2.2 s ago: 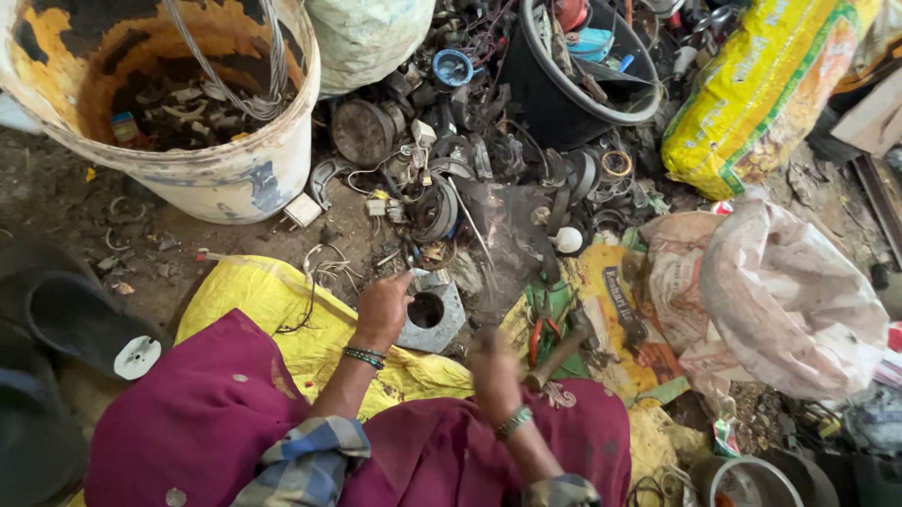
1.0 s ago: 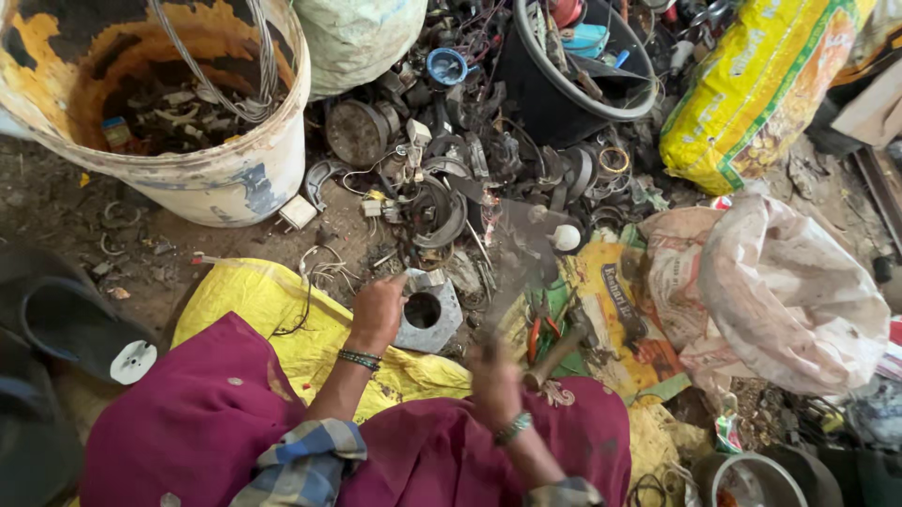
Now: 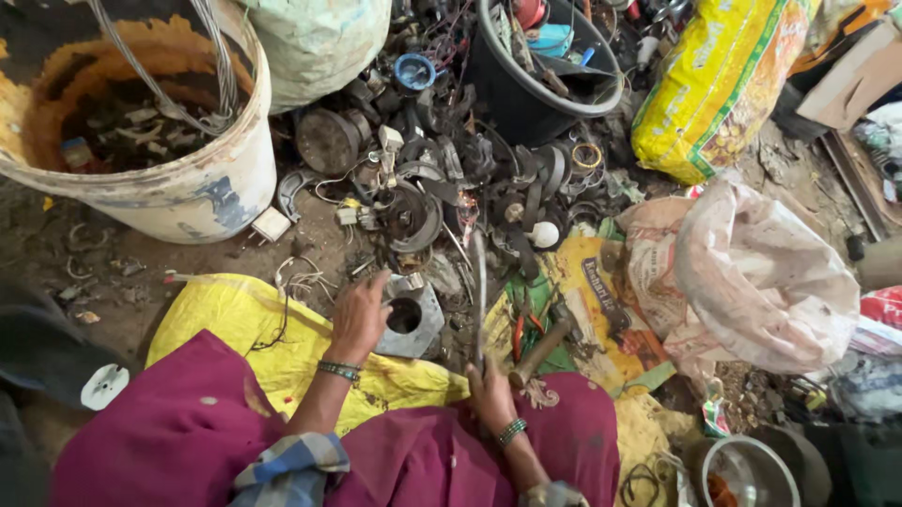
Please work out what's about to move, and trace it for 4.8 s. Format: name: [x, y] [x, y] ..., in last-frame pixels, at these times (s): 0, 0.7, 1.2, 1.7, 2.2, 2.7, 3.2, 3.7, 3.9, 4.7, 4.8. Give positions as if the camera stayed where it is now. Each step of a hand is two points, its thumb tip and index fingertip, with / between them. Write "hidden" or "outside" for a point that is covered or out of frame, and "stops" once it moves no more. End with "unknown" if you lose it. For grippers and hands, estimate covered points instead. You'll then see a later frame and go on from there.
long curved machete: [478, 310] [461, 315] [461, 315] [461, 316] [462, 316] [454, 301] [435, 289] [442, 303] [541, 261] [449, 288] [439, 319]
curved metal brake shoe: [400, 282] [379, 277] [372, 277] [362, 267] [382, 279] [381, 281] [382, 284] [372, 282] [385, 284] [383, 285] [367, 278]
left hand: [393, 307]/[389, 273] [392, 282]/[374, 256] [356, 265]/[360, 258] [361, 266]/[351, 263] [364, 260]/[365, 276] [366, 264]/[362, 289] [367, 264]/[362, 290] [353, 262]/[351, 290] [365, 265]/[361, 292] [360, 264]/[356, 292] [353, 262]/[348, 292]
right hand: [472, 366]/[481, 359] [457, 365]/[468, 361] [457, 366]/[469, 365] [455, 368]/[468, 366] [455, 368]/[469, 366] [454, 374]/[464, 357] [442, 376]/[444, 363] [446, 365]/[449, 358] [496, 360]/[492, 348] [451, 355]/[447, 354] [442, 366]/[440, 365]

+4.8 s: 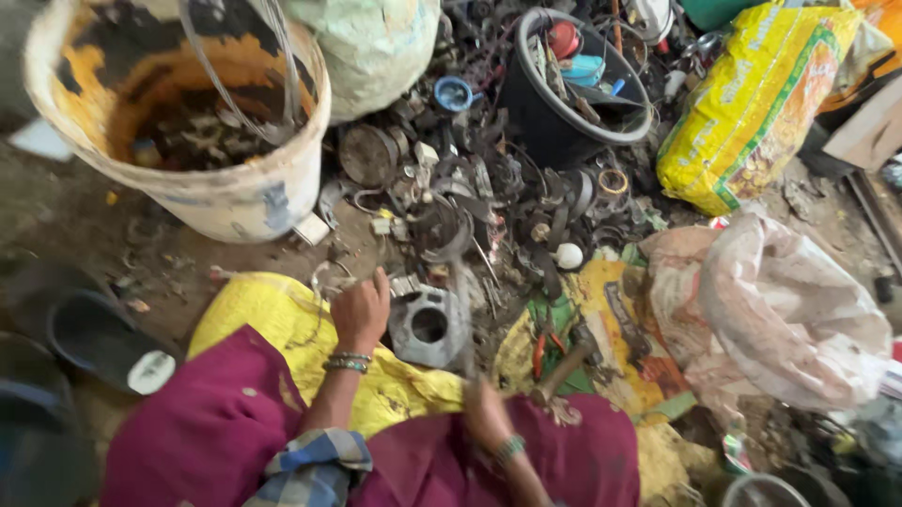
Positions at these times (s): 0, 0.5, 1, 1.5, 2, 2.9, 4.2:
long curved machete: [465, 331] [462, 308] [677, 346] [622, 291] [497, 297] [582, 325] [446, 329]
curved metal brake shoe: [400, 286] [420, 294] [410, 290] [410, 291] [404, 288] [408, 290] [398, 286]
left hand: [388, 269]/[380, 298] [405, 276]/[396, 300] [395, 270]/[389, 296] stops
right hand: [466, 377]/[464, 377] [473, 371]/[470, 377] [522, 372]/[509, 371] [519, 366]/[510, 362] [486, 373]/[482, 374] [485, 367]/[482, 368] [453, 377]/[457, 382]

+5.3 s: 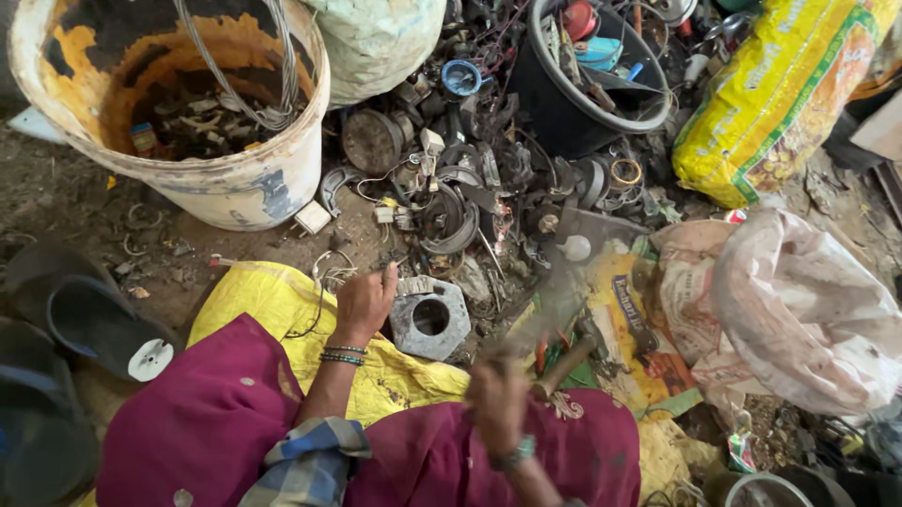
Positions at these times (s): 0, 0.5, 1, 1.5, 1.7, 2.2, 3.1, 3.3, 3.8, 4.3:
long curved machete: [550, 299] [635, 313] [594, 292] [524, 277] [602, 345] [628, 314] [489, 331] stops
curved metal brake shoe: [410, 284] [410, 285] [413, 285] [416, 286] [415, 285] [411, 285] [338, 273] [274, 275] [201, 297] [201, 297]
black flip-flop with blue mark: [42, 408] [42, 408] [42, 408] [42, 408] [42, 408] [42, 408] [42, 408] [42, 408] [42, 408] [9, 393]
left hand: [393, 267]/[386, 290] [395, 265]/[384, 289] [399, 267]/[387, 294] [403, 269]/[388, 295] [403, 267]/[388, 295] [399, 265]/[386, 292] [309, 243]/[335, 272] [217, 293]/[270, 279] [153, 254]/[169, 240] [67, 323]/[43, 334]
right hand: [484, 365]/[481, 366] [513, 370]/[501, 366] [504, 372]/[493, 369] [490, 373]/[484, 376] [492, 375]/[476, 382] [518, 372]/[504, 369] [467, 361]/[464, 374] [463, 369]/[457, 372] [461, 365]/[464, 359] [454, 366]/[459, 363]

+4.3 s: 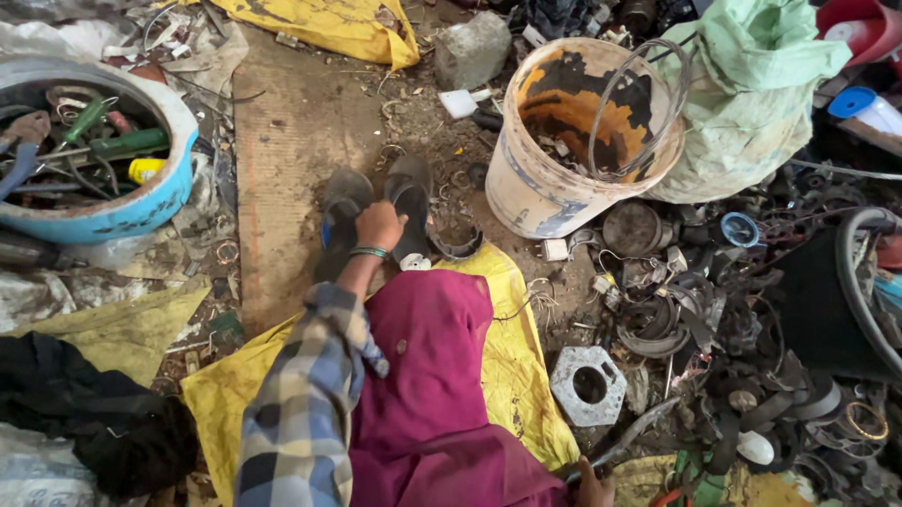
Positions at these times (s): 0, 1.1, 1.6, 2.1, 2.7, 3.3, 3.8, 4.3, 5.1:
black flip-flop: [409, 204] [345, 231] [307, 214] hidden hidden hidden hidden hidden hidden
black flip-flop with blue mark: [342, 223] [262, 234] [244, 227] hidden hidden hidden hidden [341, 238] [341, 238]
dark curved brake shoe: [727, 440] [727, 440] [727, 440] [727, 440] [727, 440] [740, 422] [609, 412] [598, 349] [595, 354]
left hand: [410, 207]/[394, 205] [373, 216]/[370, 186] [359, 226]/[351, 191] [571, 313]/[585, 286] [597, 378]/[605, 365] [601, 381]/[612, 367] [594, 396]/[626, 393] [594, 372]/[597, 346] [574, 372]/[594, 349]
right hand: [579, 440]/[583, 443] [579, 452]/[583, 453] [572, 450]/[585, 458] [563, 457]/[590, 450] [719, 461]/[763, 465] [734, 447]/[744, 445] [646, 446]/[641, 432] outside outside

